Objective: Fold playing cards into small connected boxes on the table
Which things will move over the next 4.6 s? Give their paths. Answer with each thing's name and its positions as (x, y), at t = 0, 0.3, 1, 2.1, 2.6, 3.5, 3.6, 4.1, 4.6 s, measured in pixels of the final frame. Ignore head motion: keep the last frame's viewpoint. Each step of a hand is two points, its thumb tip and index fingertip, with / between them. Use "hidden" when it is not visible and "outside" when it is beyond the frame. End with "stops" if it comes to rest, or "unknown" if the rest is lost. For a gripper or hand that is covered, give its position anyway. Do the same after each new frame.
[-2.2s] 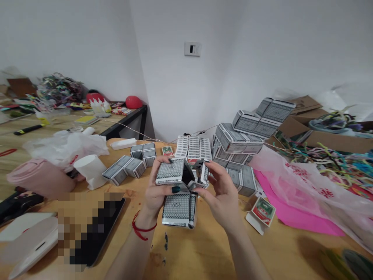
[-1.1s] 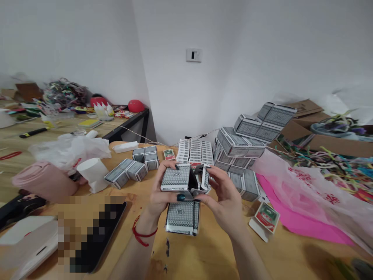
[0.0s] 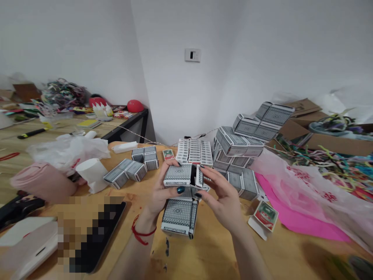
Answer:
connected playing-card boxes: (182, 199) (179, 201) (182, 198) (180, 202) (181, 198) (181, 211) (183, 212) stops
left hand: (182, 191)/(177, 167) (181, 189)/(176, 167) (184, 185)/(178, 166) (183, 191)/(180, 170) (183, 191)/(177, 167) (189, 179)/(190, 174) (189, 178)/(191, 175) (184, 173)/(188, 174) (187, 177)/(189, 175)
right hand: (198, 192)/(201, 170) (197, 194)/(200, 171) (199, 185)/(204, 163) (198, 190)/(197, 171) (198, 188)/(203, 162) (203, 183)/(199, 185) (203, 182)/(200, 185) (205, 181)/(200, 172) (203, 181)/(198, 168)

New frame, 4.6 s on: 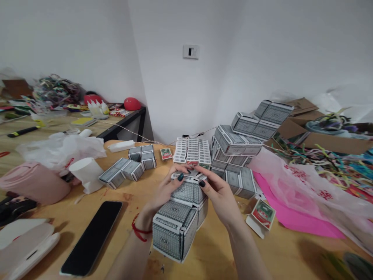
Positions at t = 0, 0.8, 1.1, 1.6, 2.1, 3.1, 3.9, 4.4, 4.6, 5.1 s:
connected playing-card boxes: (182, 214) (189, 175) (193, 174) (187, 166) (188, 166) (187, 167) (195, 185) (191, 188) (191, 188) (189, 179)
left hand: (184, 177)/(186, 174) (192, 202)/(209, 198) (196, 191)/(181, 157) (184, 168)/(187, 162) (187, 169)/(178, 154) (185, 168)/(184, 160) (194, 184)/(188, 159) (184, 170)/(183, 165) stops
right hand: (200, 181)/(196, 168) (210, 171)/(191, 171) (211, 174)/(208, 160) (203, 183)/(204, 161) (205, 186)/(208, 162) (198, 185)/(197, 163) (209, 179)/(207, 161) (204, 182)/(198, 165) (203, 182)/(199, 162) (193, 185)/(204, 159)

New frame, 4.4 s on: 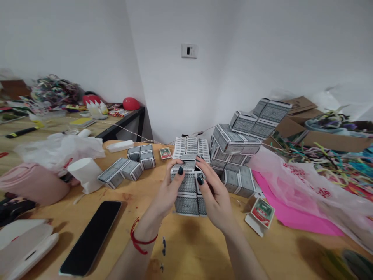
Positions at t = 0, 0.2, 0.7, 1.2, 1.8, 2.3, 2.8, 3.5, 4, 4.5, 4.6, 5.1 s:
connected playing-card boxes: (189, 187) (189, 187) (187, 178) (188, 185) (187, 190) (184, 195) (181, 196) (181, 201) (188, 195) (181, 194) stops
left hand: (182, 169)/(182, 165) (183, 168)/(182, 164) (182, 168)/(180, 165) (175, 167)/(176, 162) (179, 178)/(178, 173) (176, 183)/(174, 176) (184, 204)/(170, 183) (181, 193)/(167, 174) (190, 204)/(186, 189) (189, 211)/(168, 182) stops
right hand: (202, 181)/(196, 164) (201, 181)/(198, 161) (191, 184)/(202, 158) (200, 186)/(196, 165) (189, 201)/(199, 173) (195, 202)/(194, 181) (194, 201)/(197, 179) (193, 205)/(192, 187) (198, 202)/(199, 185) (193, 208)/(197, 188) (192, 208)/(196, 188) (189, 210)/(195, 188)

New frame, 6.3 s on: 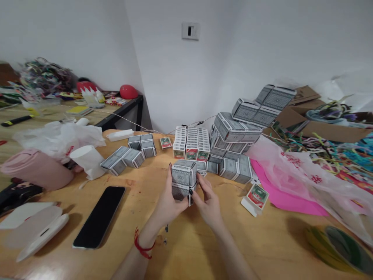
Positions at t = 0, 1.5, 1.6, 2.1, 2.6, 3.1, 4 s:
connected playing-card boxes: (184, 180) (188, 178) (188, 177) (198, 175) (193, 180) (191, 185) (191, 185)
left hand: (190, 196)/(170, 167) (189, 194)/(176, 168) (189, 194)/(176, 169) (188, 188)/(179, 170) (181, 184)/(177, 169) (185, 189)/(187, 176) (188, 191)/(191, 179)
right hand: (193, 192)/(197, 175) (194, 192)/(201, 174) (194, 192)/(202, 174) (200, 186)/(206, 173) (199, 186)/(206, 176) (196, 194)/(199, 176) (195, 193)/(201, 178)

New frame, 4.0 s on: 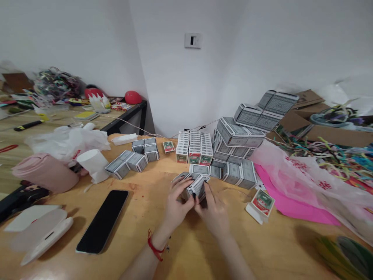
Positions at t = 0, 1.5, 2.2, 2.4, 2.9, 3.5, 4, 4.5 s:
connected playing-card boxes: (194, 190) (195, 191) (194, 197) (195, 198) (200, 198) (187, 206) (188, 210) (188, 210)
left hand: (191, 196)/(194, 184) (187, 190)/(191, 182) (186, 191)/(182, 179) (189, 195)/(185, 188) (182, 193)/(183, 175) (194, 208)/(183, 179) (199, 213)/(190, 184) (198, 213)/(190, 186)
right hand: (199, 198)/(204, 183) (194, 199)/(205, 181) (198, 197)/(206, 176) (200, 198)/(202, 185) (208, 196)/(210, 184) (204, 189)/(200, 179) (199, 194)/(196, 182) (199, 193)/(196, 182)

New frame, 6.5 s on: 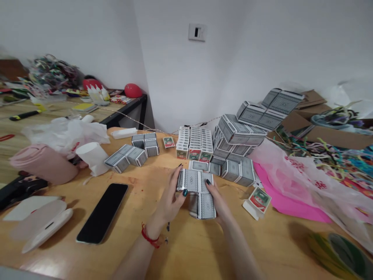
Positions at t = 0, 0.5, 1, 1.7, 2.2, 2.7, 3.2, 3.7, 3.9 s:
connected playing-card boxes: (198, 191) (198, 194) (198, 193) (197, 193) (197, 194) (199, 198) (198, 203) stops
left hand: (186, 190)/(181, 169) (182, 186)/(182, 171) (193, 207)/(182, 172) (194, 201)/(184, 174) (195, 201)/(185, 180) (188, 190)/(192, 190) (188, 189)/(191, 185) (181, 180)/(185, 181) (182, 181)/(184, 173)
right hand: (207, 182)/(205, 173) (207, 190)/(211, 173) (204, 202)/(211, 180) (202, 200)/(212, 180) (203, 202)/(210, 183) (210, 192)/(205, 193) (207, 192)/(201, 190) (207, 191)/(198, 185) (210, 187)/(202, 182)

